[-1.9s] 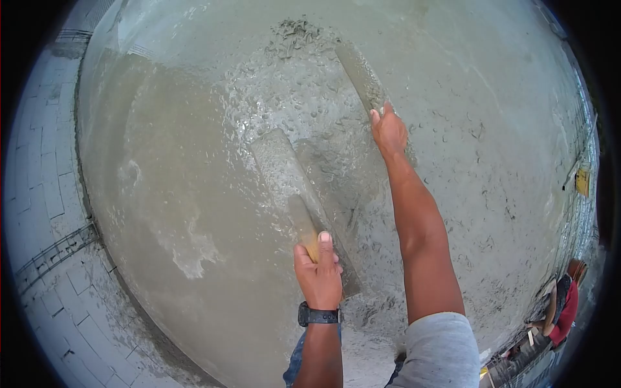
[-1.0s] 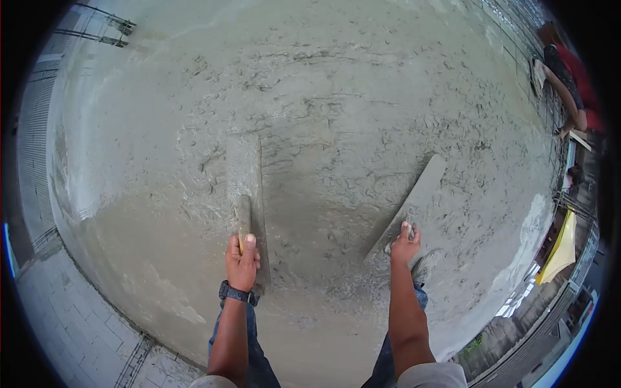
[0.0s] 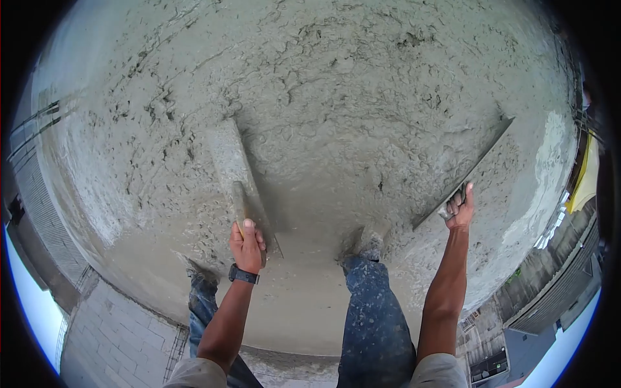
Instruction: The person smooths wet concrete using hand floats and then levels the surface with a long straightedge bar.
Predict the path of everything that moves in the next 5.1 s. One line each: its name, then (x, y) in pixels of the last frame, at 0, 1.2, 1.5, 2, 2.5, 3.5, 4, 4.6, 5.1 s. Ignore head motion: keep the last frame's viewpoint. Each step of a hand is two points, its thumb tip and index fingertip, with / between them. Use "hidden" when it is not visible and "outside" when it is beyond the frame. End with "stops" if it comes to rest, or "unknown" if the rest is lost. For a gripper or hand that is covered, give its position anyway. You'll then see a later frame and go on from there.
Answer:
rectangular float with wooden handle: (241, 189) (154, 270) (144, 272) (130, 272) (122, 285) (138, 314) (136, 306) (130, 306) (107, 278)
long steel trowel with rounded tip: (464, 178) (185, 172) (189, 230) (205, 234) (122, 229) (150, 280) (117, 240) (160, 293) (98, 196)
left hand: (246, 220)/(252, 228) (156, 284)/(169, 284) (148, 285)/(160, 285) (135, 285)/(144, 288) (124, 293)/(128, 293) (135, 316)/(134, 311) (133, 309)/(132, 304) (128, 310)/(127, 304) (108, 287)/(113, 285)
right hand: (472, 183)/(462, 192) (174, 174)/(190, 157) (193, 240)/(201, 223) (203, 232)/(210, 240) (119, 231)/(125, 224) (154, 284)/(153, 281) (111, 243)/(111, 234) (150, 286)/(153, 280) (98, 201)/(99, 188)

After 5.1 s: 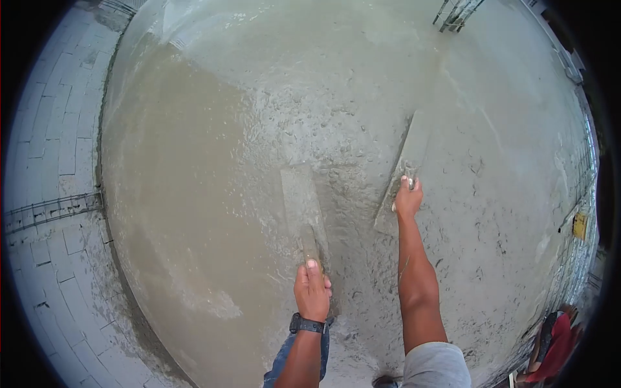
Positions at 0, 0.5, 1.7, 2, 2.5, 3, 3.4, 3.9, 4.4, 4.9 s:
rectangular float with wooden handle: (306, 235) (428, 322) (475, 326) (489, 293) (503, 241) (475, 155) (409, 121) (380, 121) (443, 129) (521, 215)
long steel trowel with rounded tip: (404, 175) (455, 356) (460, 365) (472, 342) (503, 272) (480, 152) (418, 79) (404, 78) (430, 110) (518, 248)
left hand: (313, 263)/(325, 274) (418, 340)/(410, 343) (469, 339)/(459, 344) (487, 303)/(474, 310) (503, 256)/(491, 269) (479, 165)/(481, 188) (411, 128)/(427, 150) (387, 130)/(407, 147) (440, 132)/(448, 155) (525, 217)/(511, 232)
right hand: (407, 185)/(418, 185) (454, 358)/(450, 358) (460, 369)/(454, 371) (475, 348)/(470, 347) (508, 276)/(502, 278) (488, 153)/(480, 160) (430, 78)/(427, 88) (407, 74)/(413, 79) (435, 124)/(438, 121) (518, 248)/(515, 255)

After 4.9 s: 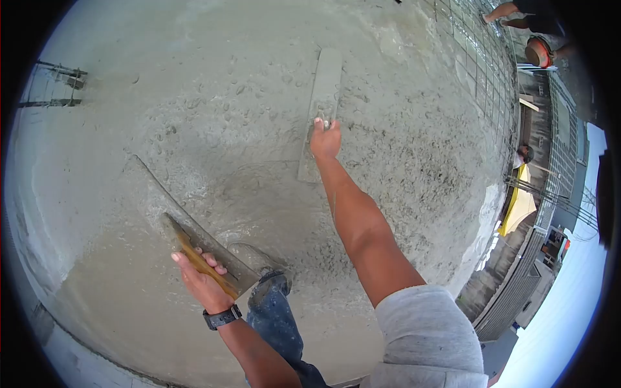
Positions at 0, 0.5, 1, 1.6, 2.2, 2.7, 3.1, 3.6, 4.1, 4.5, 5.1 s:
rectangular float with wooden handle: (184, 225) (421, 233) (480, 244) (511, 232) (516, 181) (502, 211) (490, 230) (500, 215) (514, 160) (515, 163) (509, 183)
long steel trowel with rounded tip: (322, 114) (437, 209) (462, 241) (479, 258) (493, 163) (477, 221) (463, 270) (486, 232) (493, 147) (491, 161) (489, 216)
left hand: (171, 256)/(199, 253) (424, 251)/(412, 262) (486, 248)/(478, 257) (514, 238)/(508, 243) (519, 182)/(514, 185) (508, 211)/(503, 212) (497, 229)/(492, 230) (506, 214)/(501, 217) (519, 160)/(512, 165) (521, 163)/(514, 168) (515, 182)/(508, 187)
right hand: (318, 120)/(331, 121) (434, 218)/(437, 218) (459, 248)/(459, 249) (481, 261)/(475, 265) (495, 167)/(485, 165) (480, 223)/(471, 224) (463, 272)/(459, 275) (488, 236)/(484, 238) (495, 150)/(488, 154) (492, 163)/(485, 167) (489, 215)/(487, 217)

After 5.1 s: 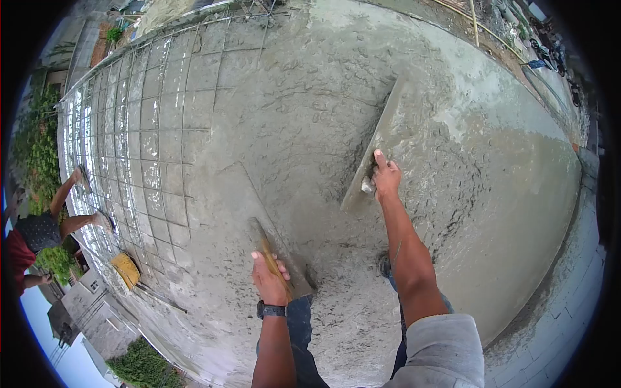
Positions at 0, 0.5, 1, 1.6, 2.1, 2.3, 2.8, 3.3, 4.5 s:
rectangular float with wooden handle: (262, 231) (255, 212) (291, 159) (309, 152) (331, 148) (335, 143) (351, 140) (364, 138) (367, 141)
long steel trowel with rounded tip: (376, 145) (275, 102) (372, 110) (364, 174) (408, 143) (420, 143) (446, 144) (475, 147) (471, 176)
left hand: (250, 253)/(274, 258) (244, 242)/(270, 244) (273, 186)/(293, 194) (289, 166)/(301, 179) (315, 165)/(321, 179) (331, 157)/(328, 170) (348, 151)/(342, 164) (360, 148)/(354, 162) (364, 144)/(358, 157)
right hand: (373, 150)/(376, 163) (273, 102)/(285, 110) (372, 114)/(372, 126) (371, 182)/(374, 183) (414, 147)/(411, 154) (427, 144)/(427, 152) (452, 145)/(450, 154) (483, 149)/(480, 158) (478, 187)/(476, 191)

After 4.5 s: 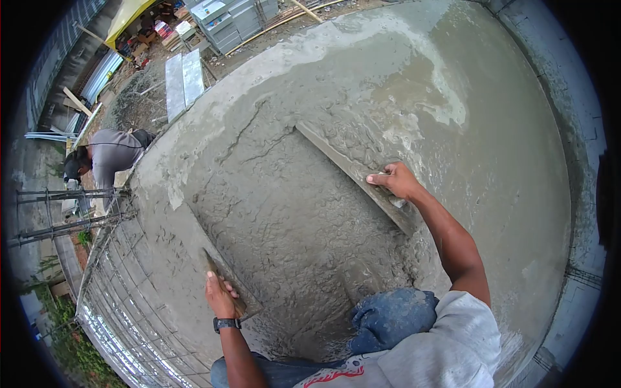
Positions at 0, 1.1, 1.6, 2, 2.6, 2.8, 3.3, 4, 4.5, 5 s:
rectangular float with wooden handle: (213, 264) (204, 274) (194, 275) (187, 281) (197, 275) (198, 271) (193, 268) (197, 209) (191, 216) (191, 216)
long steel trowel with rounded tip: (356, 177) (214, 212) (250, 170) (265, 160) (236, 168) (259, 168) (316, 155) (345, 170) (373, 142) (345, 125)
left hand: (207, 273)/(222, 279) (205, 285)/(220, 290) (202, 286)/(217, 291) (200, 290)/(215, 294) (203, 287)/(217, 292) (204, 283)/(218, 288) (206, 279)/(219, 286) (199, 230)/(194, 238) (136, 184)/(126, 184) (198, 158)/(191, 148)
right hand: (370, 180)/(384, 178) (214, 210)/(228, 212) (255, 168)/(265, 177) (275, 160)/(281, 173) (236, 168)/(247, 176) (261, 167)/(270, 177) (320, 163)/(327, 175) (360, 175)/(368, 177) (391, 148)/(396, 158) (354, 126)/(368, 133)

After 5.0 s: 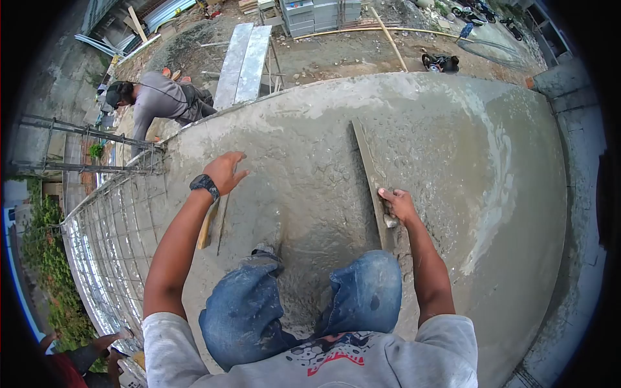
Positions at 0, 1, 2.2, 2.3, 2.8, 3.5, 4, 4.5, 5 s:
long steel trowel with rounded tip: (374, 186) (366, 178) (383, 160) (396, 152) (361, 238) (453, 210) (442, 192) (476, 204) (470, 261)
left hand: (246, 170)/(242, 156) (306, 113)/(304, 107) (290, 108)/(286, 97) (289, 109)/(284, 98) (307, 112)/(305, 99) (313, 118)/(311, 103) (331, 125)/(332, 109) (304, 128)/(304, 109) (238, 141)/(236, 123)
right hand: (380, 192)/(389, 200) (378, 195)/(388, 200) (391, 167)/(398, 174) (403, 161)/(411, 170) (369, 255)/(371, 263) (453, 225)/(453, 232) (438, 213)/(439, 214) (474, 211)/(474, 216) (479, 260)/(474, 263)

